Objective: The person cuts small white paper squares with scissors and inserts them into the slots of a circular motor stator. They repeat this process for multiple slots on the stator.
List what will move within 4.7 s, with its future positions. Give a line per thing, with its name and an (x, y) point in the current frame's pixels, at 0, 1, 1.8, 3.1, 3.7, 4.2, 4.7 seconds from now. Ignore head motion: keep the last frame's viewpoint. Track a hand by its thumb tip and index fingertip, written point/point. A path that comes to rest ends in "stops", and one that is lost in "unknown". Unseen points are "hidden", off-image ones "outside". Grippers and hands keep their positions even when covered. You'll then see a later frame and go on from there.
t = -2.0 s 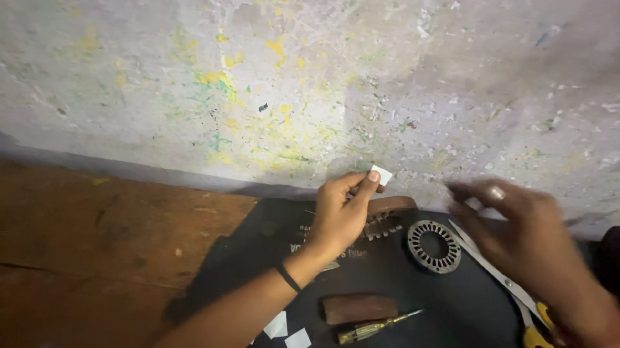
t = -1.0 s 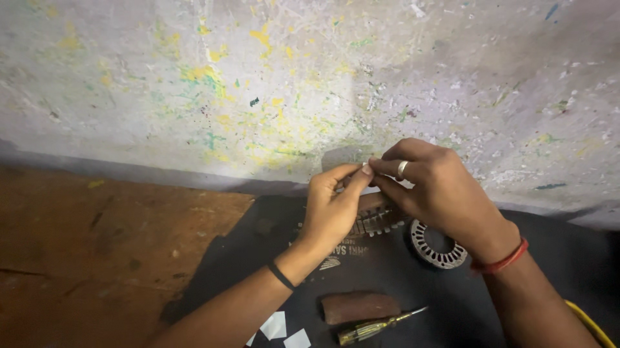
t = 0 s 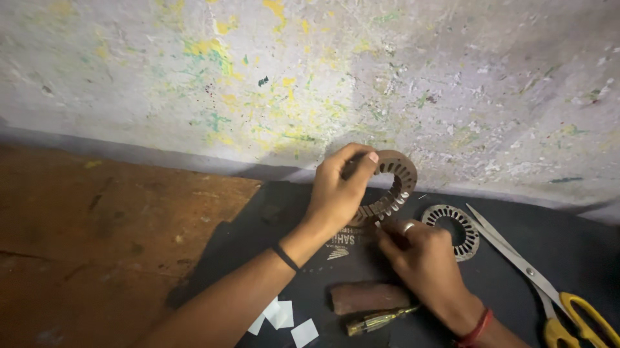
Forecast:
left hand: (374, 156)/(378, 160) (383, 165)/(385, 167) (379, 162)/(381, 165) (374, 156)/(378, 167) (373, 155)/(378, 169) (375, 154)/(379, 166) (376, 154)/(383, 175)
right hand: (382, 237)/(384, 225) (370, 230)/(381, 226) (376, 234)/(378, 226) stops

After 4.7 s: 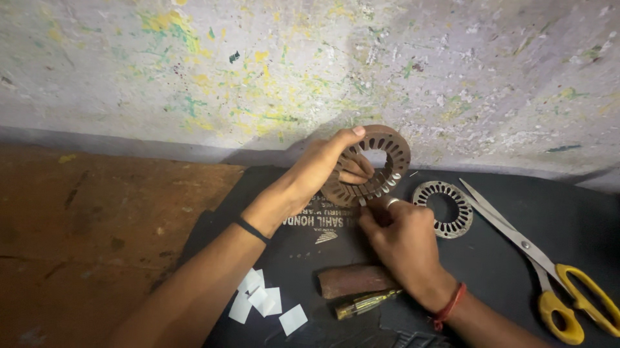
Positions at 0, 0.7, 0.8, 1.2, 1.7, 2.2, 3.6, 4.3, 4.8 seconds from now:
rusty slotted motor stator: (367, 166) (368, 167) (367, 166) (365, 166) (366, 166) (368, 164) (388, 160) stops
left hand: (359, 130)/(370, 154) (360, 133)/(368, 164) (359, 131)/(365, 174) (356, 133)/(360, 174) (355, 132)/(359, 170) (358, 129)/(362, 155) (363, 196)/(360, 131) (363, 198)/(356, 131) (372, 164)/(363, 152)
right hand: (365, 213)/(369, 205) (365, 207)/(372, 204) (365, 206)/(372, 203) (367, 207)/(371, 205) (368, 214)/(374, 208) (409, 164)/(412, 141) (421, 183)/(421, 171) (422, 184)/(420, 169) (421, 181)/(417, 162)

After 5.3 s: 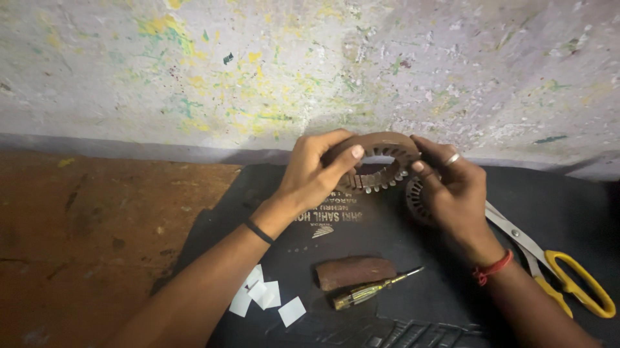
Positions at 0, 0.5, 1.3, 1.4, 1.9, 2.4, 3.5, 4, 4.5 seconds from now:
small white paper square: (292, 311) (292, 311) (290, 320) (291, 320) (302, 291) (370, 183) (361, 179) stops
left hand: (361, 149)/(362, 146) (356, 139)/(367, 139) (353, 136)/(364, 137) (353, 135)/(363, 137) (352, 135)/(364, 136) (354, 135)/(364, 136) stops
right hand: (413, 166)/(414, 140) (363, 234)/(366, 223) (290, 343)/(292, 319) (296, 341)/(300, 317) (316, 308)/(300, 293) (369, 197)/(372, 174) (381, 183)/(365, 173) (379, 188)/(364, 174) (363, 196)/(361, 182)

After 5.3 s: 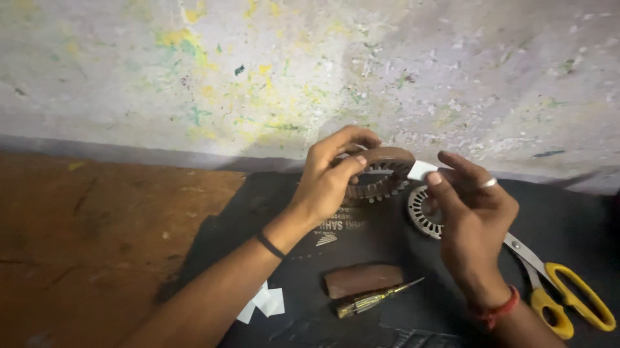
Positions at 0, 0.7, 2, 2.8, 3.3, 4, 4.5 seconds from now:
small white paper square: (422, 171) (404, 168) (379, 131) (357, 126) (359, 127) (348, 124) (354, 122)
yellow-handled scissors: hidden hidden hidden (520, 249) (449, 209) (463, 203) (457, 155)
left hand: (360, 161)/(374, 149) (403, 176)/(415, 151) (373, 134)/(373, 121) (354, 127)/(351, 137) (355, 135)/(355, 130) (350, 128)/(359, 129) (355, 128)/(360, 132)
right hand: (431, 178)/(436, 165) (418, 175)/(420, 161) (376, 207)/(388, 153) (510, 241)/(504, 218) (450, 218)/(461, 202) (507, 237)/(494, 197) (443, 224)/(451, 167)

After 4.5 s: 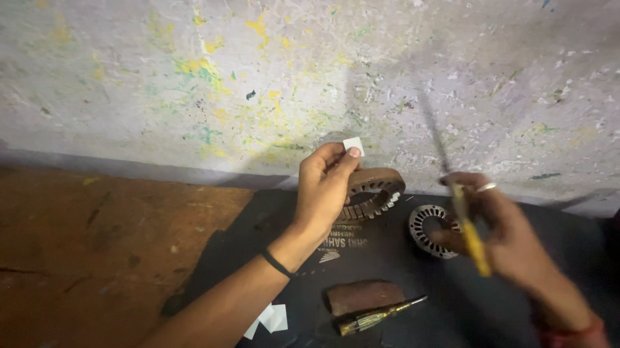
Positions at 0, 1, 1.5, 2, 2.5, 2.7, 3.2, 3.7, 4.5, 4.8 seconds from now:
small white paper square: (354, 147) (363, 148) (361, 159) stops
yellow-handled scissors: (449, 179) (395, 185) stops
left hand: (355, 152)/(359, 155) (356, 150)/(365, 157) (362, 156)/(370, 163) (363, 160)/(371, 165) (363, 157)/(371, 163) (363, 158)/(370, 164) (362, 158)/(370, 164) (367, 165)/(374, 168) stops
right hand: (438, 244)/(445, 188) (396, 247)/(400, 201) (389, 251)/(397, 202) (386, 247)/(398, 203) (389, 246)/(400, 205) (388, 245)/(399, 203) (392, 243)/(401, 204) stops

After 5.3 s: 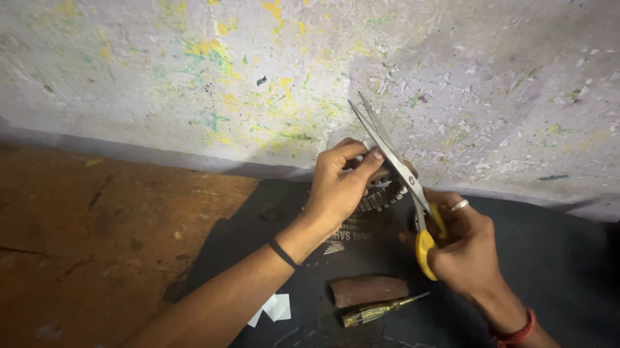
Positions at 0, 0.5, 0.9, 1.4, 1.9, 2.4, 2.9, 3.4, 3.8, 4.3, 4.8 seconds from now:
small white paper square: (374, 145) (375, 146) (375, 146) (372, 149) (390, 148) (426, 177) (429, 183) (408, 173) (368, 144) (362, 142) (367, 150)
yellow-handled scissors: (412, 181) (413, 179) (414, 179) (413, 181) (485, 155) (497, 158) (492, 152) (466, 152) (420, 173) (416, 176) (416, 177)
left hand: (382, 153)/(389, 157) (386, 154)/(392, 158) (387, 158)/(390, 165) (379, 157)/(385, 162) (387, 151)/(391, 163) (426, 182)/(420, 194) (427, 187)/(425, 185) (407, 176)/(408, 156) (371, 144)/(379, 139) (371, 149)/(378, 130) (380, 154)/(389, 152)
right hand: (412, 234)/(417, 196) (415, 237)/(417, 194) (413, 235)/(419, 192) (415, 238)/(419, 199) (439, 206)/(476, 169) (431, 202)/(482, 170) (430, 195)/(476, 165) (423, 204)/(462, 162) (412, 236)/(432, 183) (428, 238)/(429, 180) (418, 239)/(426, 186)

